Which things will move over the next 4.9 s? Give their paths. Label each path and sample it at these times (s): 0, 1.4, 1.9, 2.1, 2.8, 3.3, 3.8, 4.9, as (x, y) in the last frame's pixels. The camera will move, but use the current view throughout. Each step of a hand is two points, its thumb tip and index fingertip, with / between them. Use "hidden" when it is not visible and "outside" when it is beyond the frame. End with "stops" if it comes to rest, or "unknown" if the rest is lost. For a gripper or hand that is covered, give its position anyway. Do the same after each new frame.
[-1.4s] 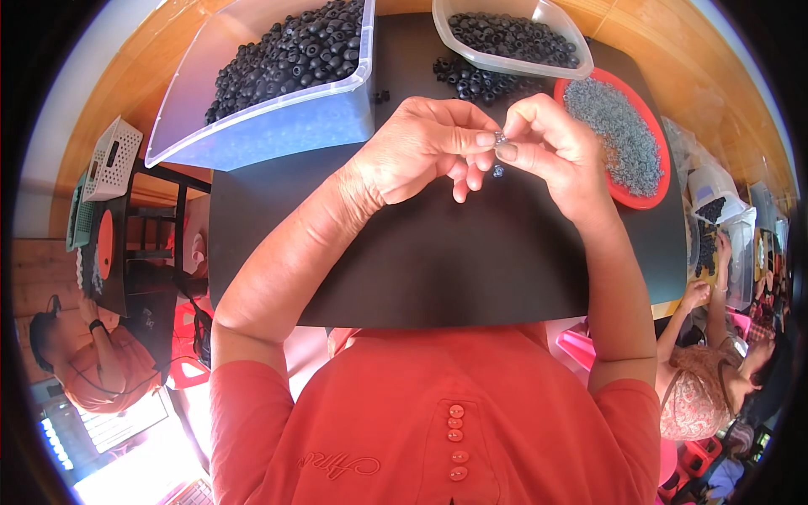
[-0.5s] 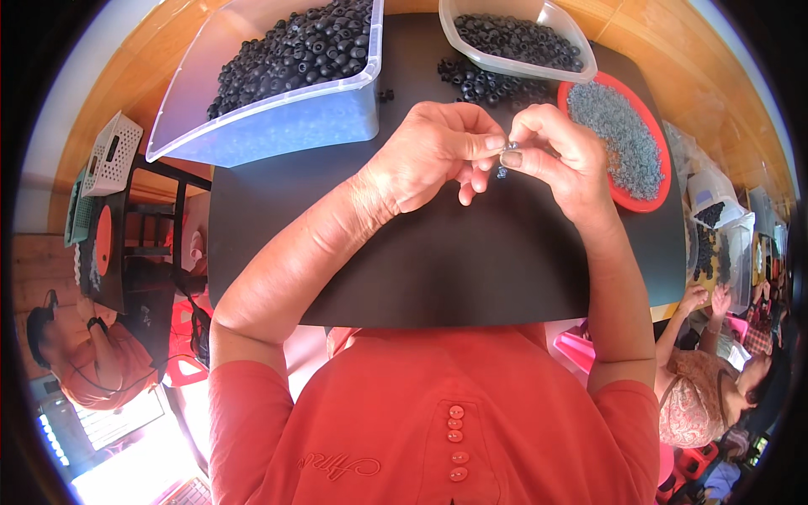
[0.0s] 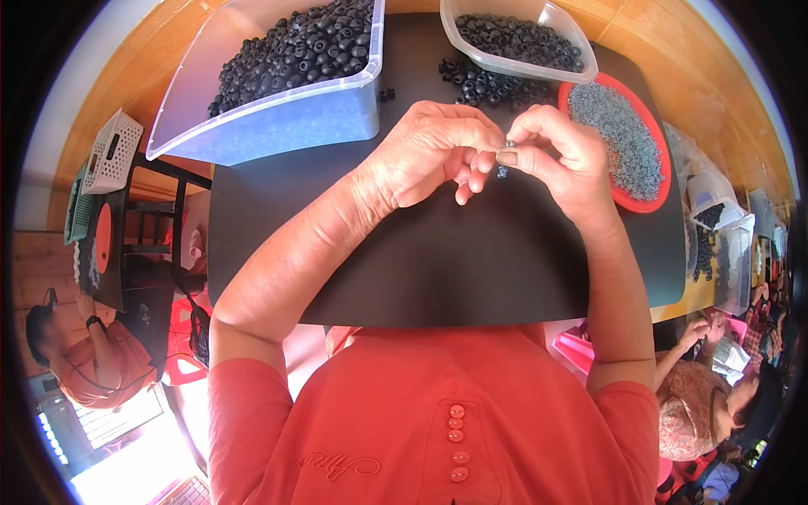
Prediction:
small tangle of metal springs: (509, 144) (501, 137) stops
left hand: (496, 134)/(498, 144) (494, 129)/(495, 142) (480, 114)/(494, 125) (481, 119)/(493, 127) (484, 128)/(490, 121) (489, 134)/(484, 121) (488, 136)/(484, 121) (489, 131)/(491, 130)
right hand: (509, 150)/(517, 141) (513, 137)/(514, 130) (512, 135)/(515, 129) (512, 133)/(515, 127) (511, 130)/(509, 128) stops

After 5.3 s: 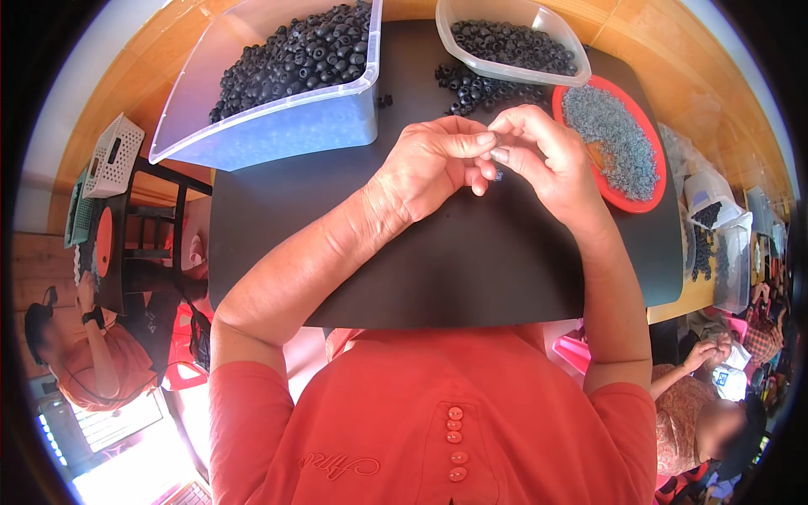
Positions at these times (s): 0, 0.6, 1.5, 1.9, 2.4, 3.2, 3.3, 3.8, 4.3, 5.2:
small tangle of metal springs: (494, 144) (498, 144) (494, 176) stops
left hand: (486, 132)/(490, 140) (481, 136)/(485, 144) (463, 118)/(460, 124) (442, 104)/(446, 105) (451, 125)/(453, 118) (456, 125)/(457, 120) (457, 123)/(459, 119) (420, 150)/(424, 140) (416, 156)/(419, 148) (400, 149)/(404, 143)

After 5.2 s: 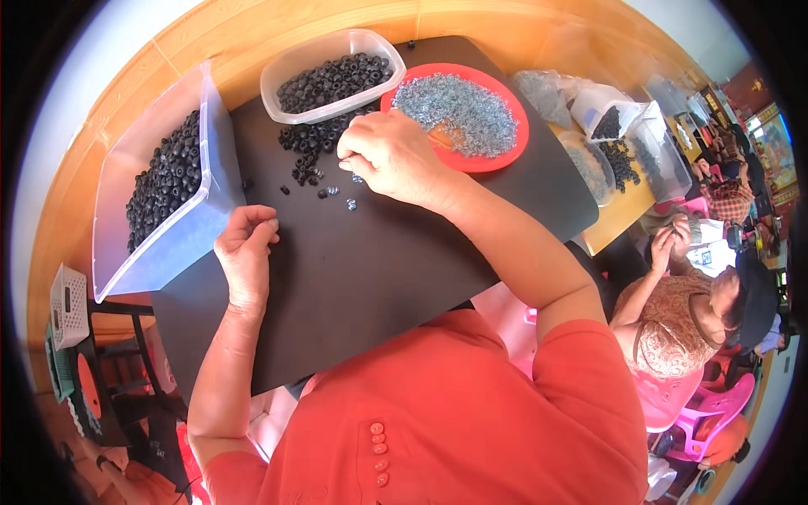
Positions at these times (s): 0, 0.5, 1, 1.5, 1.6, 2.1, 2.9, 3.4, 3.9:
clump of silver metal springs: (357, 178) (354, 179) (350, 179) (347, 180) (348, 180) (356, 190) (356, 190) (356, 190) (363, 198)
left hand: (271, 221)/(273, 214) (274, 223)/(274, 216) (280, 220)/(281, 212) (282, 219)/(283, 212) (282, 219)/(283, 212) (280, 220)/(282, 211) (335, 227)/(336, 205) (338, 222)/(331, 220) (359, 210)/(351, 203)
right hand: (348, 161)/(355, 159) (345, 195)/(346, 192) (367, 195)/(359, 186) (371, 165)/(363, 160) (371, 168)/(362, 163) (391, 154)/(383, 147) (388, 167)/(387, 163) (392, 172)/(386, 167) (396, 177)/(388, 171)

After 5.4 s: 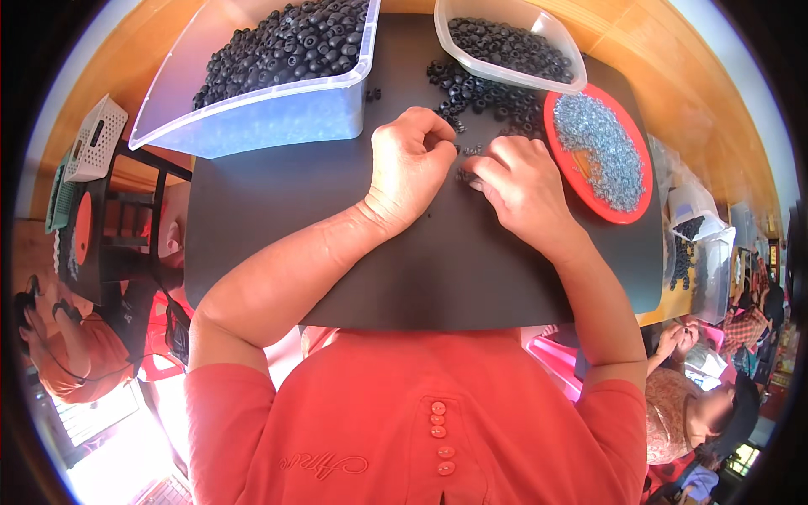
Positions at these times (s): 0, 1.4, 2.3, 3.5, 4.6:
clump of silver metal springs: (468, 177) (509, 161) (506, 158) (512, 174) (509, 176)
left hand: (443, 146)/(447, 138) (488, 157)/(494, 162) (489, 149)/(494, 159) (498, 164)/(492, 175) (493, 167)/(490, 167)
right hand: (485, 184)/(477, 171) (522, 165)/(519, 150) (515, 166)/(518, 145) (522, 172)/(514, 157) (511, 165)/(508, 155)

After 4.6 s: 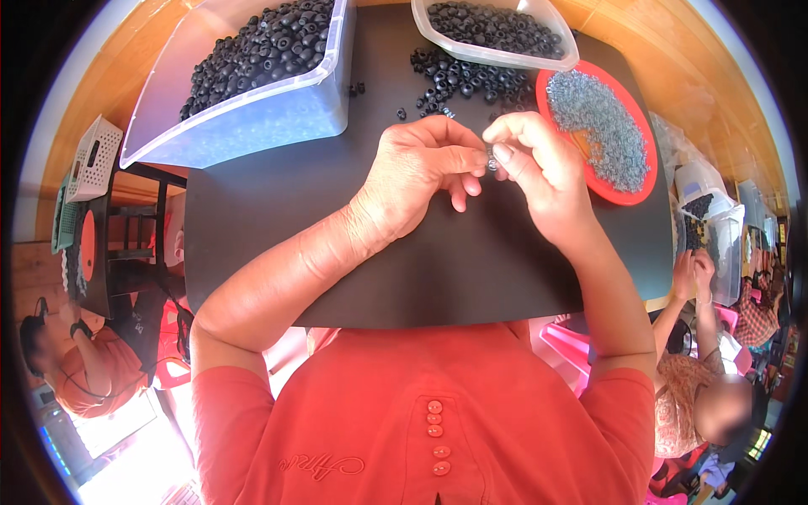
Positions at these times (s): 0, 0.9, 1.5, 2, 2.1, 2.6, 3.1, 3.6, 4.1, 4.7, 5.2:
clump of silver metal springs: (491, 160) (485, 156) (485, 158) (487, 149) (485, 149) (491, 153) (486, 154) (485, 158) (480, 148) (480, 154) (487, 159)
left hand: (482, 152)/(480, 153) (471, 148)/(471, 130) (477, 164)/(474, 130) (474, 154)/(479, 139) (478, 158)/(482, 147) (481, 158)/(481, 146) (479, 162)/(480, 142) (478, 170)/(475, 151) (472, 153)/(471, 135) (475, 157)/(476, 143) (482, 171)/(485, 142)

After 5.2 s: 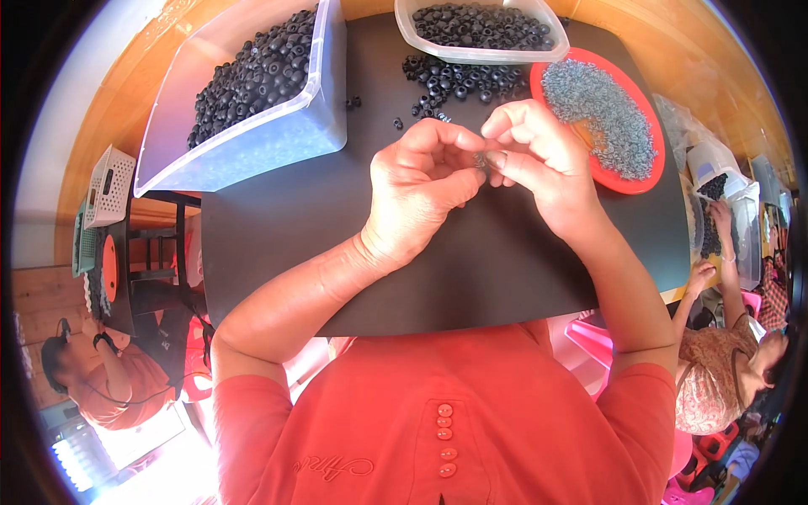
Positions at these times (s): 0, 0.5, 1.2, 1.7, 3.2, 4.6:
left hand: (479, 173)/(478, 144) (471, 150)/(482, 153) (485, 161)/(484, 166) (477, 163)/(474, 158) (481, 156)/(480, 154) (470, 145)/(473, 159)
right hand: (495, 151)/(493, 130) (503, 145)/(501, 133) (501, 148)/(502, 133) (499, 150)/(498, 136) (499, 151)/(491, 146) (497, 152)/(491, 143)

